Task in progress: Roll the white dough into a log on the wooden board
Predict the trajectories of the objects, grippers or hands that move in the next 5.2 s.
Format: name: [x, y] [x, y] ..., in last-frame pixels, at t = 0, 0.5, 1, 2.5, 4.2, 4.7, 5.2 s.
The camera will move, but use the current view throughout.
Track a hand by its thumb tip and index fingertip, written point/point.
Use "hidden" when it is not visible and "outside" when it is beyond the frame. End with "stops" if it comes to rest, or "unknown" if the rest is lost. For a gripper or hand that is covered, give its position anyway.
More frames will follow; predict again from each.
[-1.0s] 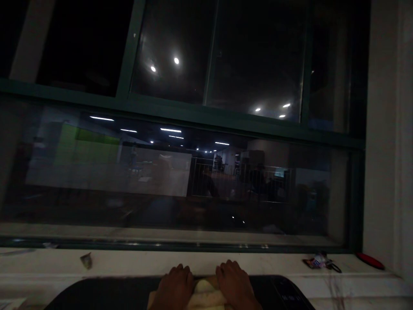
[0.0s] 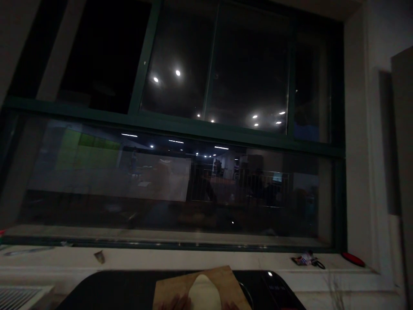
wooden rolling pin: [205, 294] [206, 297] [207, 293] outside hidden hidden [205, 289]
white dough: [205, 294] [205, 287] [206, 288] [204, 303] hidden [206, 291] [207, 300]
right hand: [215, 278]/[212, 282] [219, 276]/[215, 274] [222, 268]/[219, 267] [222, 284]/[218, 280] unknown

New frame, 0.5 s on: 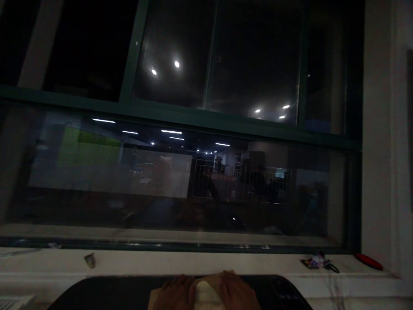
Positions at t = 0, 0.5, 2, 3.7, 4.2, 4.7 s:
wooden rolling pin: [208, 307] [209, 302] outside hidden hidden [207, 297]
white dough: [206, 294] [208, 296] outside hidden [208, 299] [209, 309]
left hand: [193, 289]/[197, 284] [191, 285]/[195, 276] outside/[191, 302] unknown
right hand: [222, 282]/[217, 279] [226, 273]/[222, 271] [226, 293]/[222, 287] unknown

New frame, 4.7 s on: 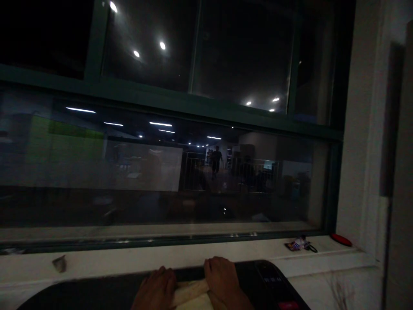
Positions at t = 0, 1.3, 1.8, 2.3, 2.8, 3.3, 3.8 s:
wooden rolling pin: [192, 290] [195, 307] [191, 282] [193, 288] [196, 307] hidden hidden
white dough: [194, 302] [194, 299] [194, 291] [194, 297] [197, 309] stops
right hand: [208, 262]/[208, 269] [216, 285]/[209, 278] [205, 251]/[208, 259] [211, 263]/[208, 268] [217, 304]/[215, 283] unknown

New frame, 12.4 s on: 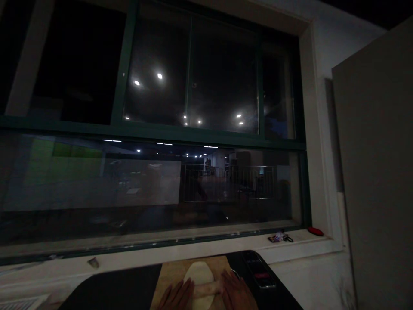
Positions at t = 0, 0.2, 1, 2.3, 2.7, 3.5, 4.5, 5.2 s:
wooden rolling pin: [206, 289] [202, 284] [198, 268] [201, 280] [205, 292] [201, 298] outside [197, 270]
white dough: [200, 283] [202, 280] [199, 273] [201, 280] [198, 288] [200, 282] [198, 286] [199, 281]
right hand: [222, 289]/[219, 276] [219, 276]/[217, 266] [209, 246]/[211, 252] [215, 273]/[213, 263] [226, 302]/[218, 284] [219, 277]/[215, 272] [220, 301]/[215, 292] [209, 240]/[209, 249]

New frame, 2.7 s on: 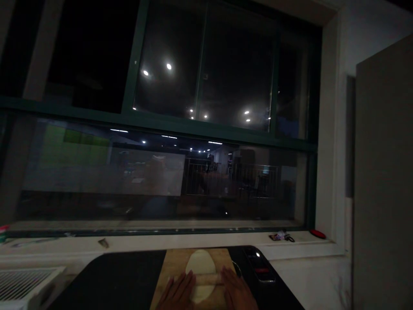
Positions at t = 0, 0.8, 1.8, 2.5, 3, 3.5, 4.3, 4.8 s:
wooden rolling pin: [207, 279] [203, 284] [203, 297] [200, 258] [200, 253] [200, 251] [201, 262] [200, 252]
white dough: [201, 275] [202, 269] [201, 273] [202, 269] [201, 270] [201, 269] [202, 268] [200, 260]
left hand: [186, 302]/[196, 280] [186, 274]/[190, 259] [187, 293]/[187, 274] [183, 267]/[189, 255] [186, 244]/[185, 248] [186, 242]/[187, 244] [190, 261]/[191, 253] [187, 251]/[190, 244]
right hand: [227, 290]/[219, 273] [221, 267]/[217, 262] [222, 289]/[217, 280] [213, 232]/[212, 240] [212, 238]/[211, 247] [212, 240]/[210, 243] [215, 256]/[214, 249] [212, 242]/[209, 241]

